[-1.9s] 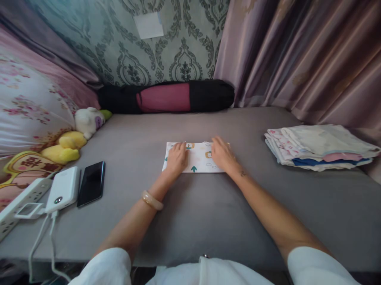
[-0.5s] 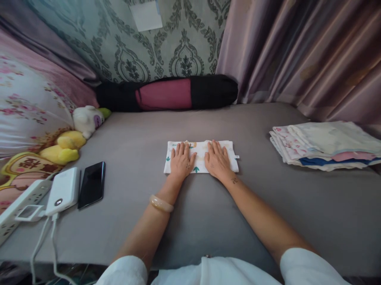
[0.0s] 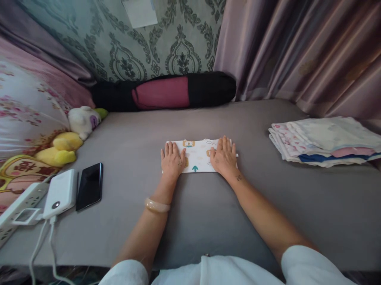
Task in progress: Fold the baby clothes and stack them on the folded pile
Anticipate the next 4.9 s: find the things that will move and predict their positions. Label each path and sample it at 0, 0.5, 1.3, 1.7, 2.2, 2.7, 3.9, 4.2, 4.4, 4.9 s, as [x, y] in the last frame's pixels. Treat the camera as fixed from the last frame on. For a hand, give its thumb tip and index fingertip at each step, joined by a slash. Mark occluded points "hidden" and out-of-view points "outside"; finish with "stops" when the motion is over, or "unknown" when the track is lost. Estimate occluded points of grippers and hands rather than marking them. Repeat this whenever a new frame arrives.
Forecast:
left hand: [184, 150]/[174, 143] [178, 151]/[171, 143] [182, 153]/[176, 144] [190, 153]/[184, 143] [173, 142]/[179, 144] [145, 144]/[157, 147] [144, 152]/[147, 149] [138, 153]/[141, 150] stops
right hand: [213, 149]/[220, 140] [220, 147]/[227, 140] [215, 149]/[221, 141] [209, 150]/[214, 140] [199, 150]/[203, 141] [189, 153]/[193, 142] [171, 152]/[176, 141] [162, 154]/[168, 143] [163, 155]/[168, 144] [159, 162]/[162, 150]

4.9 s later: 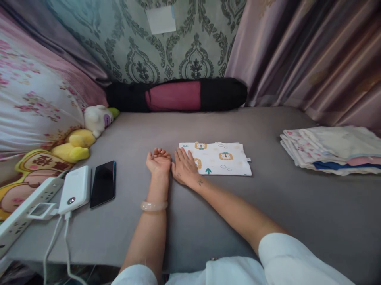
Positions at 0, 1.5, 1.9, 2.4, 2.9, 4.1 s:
left hand: [150, 153]/[155, 151] [161, 144]/[166, 147] [201, 158]/[206, 151] [207, 161]/[204, 152] [208, 162]/[204, 152] [191, 146]/[192, 145]
right hand: [172, 163]/[175, 152] [195, 155]/[198, 144] [204, 156]/[206, 146] [213, 154]/[216, 144] [218, 154]/[225, 144] [233, 146]/[231, 145]

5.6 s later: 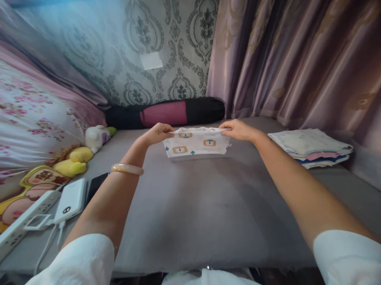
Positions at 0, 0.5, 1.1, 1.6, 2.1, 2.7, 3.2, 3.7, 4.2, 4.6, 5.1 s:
white baby cloth with lion print: [196, 142] [198, 159] [198, 162] stops
left hand: [174, 136]/[177, 135] [173, 166]/[179, 165] [191, 157]/[193, 151] [197, 160]/[197, 153] [195, 160]/[195, 154] [193, 159]/[189, 153] [188, 157]/[183, 153] [184, 157]/[179, 154] [180, 156]/[176, 153] [167, 147]/[170, 148] [156, 154]/[157, 152]
right hand: [223, 133]/[217, 132] [228, 162]/[219, 163] [204, 158]/[201, 153] [199, 160]/[198, 152] [197, 160]/[195, 154] [202, 159]/[204, 151] [206, 157]/[209, 151] [211, 155]/[215, 150] [214, 154]/[220, 149] [209, 155]/[213, 150] [199, 156]/[204, 150]

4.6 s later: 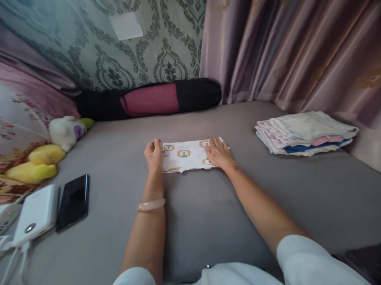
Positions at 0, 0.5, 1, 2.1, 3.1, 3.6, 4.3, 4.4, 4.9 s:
left hand: [156, 140]/[161, 141] [144, 149]/[145, 147] [142, 151]/[141, 148] [137, 150]/[139, 149] [146, 143]/[149, 143] [173, 144]/[175, 140] [184, 151]/[184, 145] [186, 151]/[185, 145] [190, 152]/[187, 146]
right hand: [206, 146]/[211, 140] [195, 148]/[200, 141] [188, 150]/[194, 142] [170, 152]/[176, 143] [166, 151]/[170, 143] [177, 152]/[178, 142] [192, 148]/[193, 141] [195, 149]/[196, 141] [201, 148]/[202, 141]

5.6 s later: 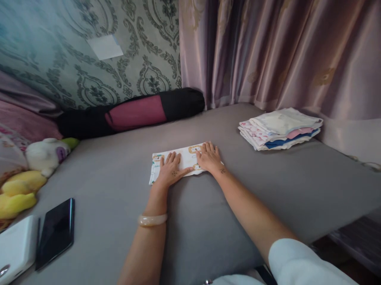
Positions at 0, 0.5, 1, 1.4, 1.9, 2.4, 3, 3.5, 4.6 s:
left hand: [190, 167]/[181, 155] [178, 161]/[171, 155] [174, 159]/[169, 155] [180, 159]/[175, 153] [183, 162]/[183, 155] [177, 161]/[176, 155] [174, 158]/[172, 154] [151, 163]/[148, 168] unknown
right hand: [198, 151]/[204, 144] [203, 148]/[209, 143] [195, 152]/[201, 145] [191, 154]/[194, 146] [185, 159]/[186, 150] [181, 162]/[182, 154] [183, 161]/[183, 152] [216, 150]/[219, 155] [209, 153]/[215, 156]

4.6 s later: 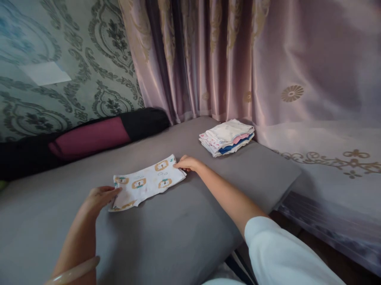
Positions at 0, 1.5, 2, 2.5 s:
white baby cloth with lion print: [149, 182] [229, 122] [226, 126] [224, 129]
right hand: [174, 167]/[179, 168] [245, 116]/[249, 107] unknown

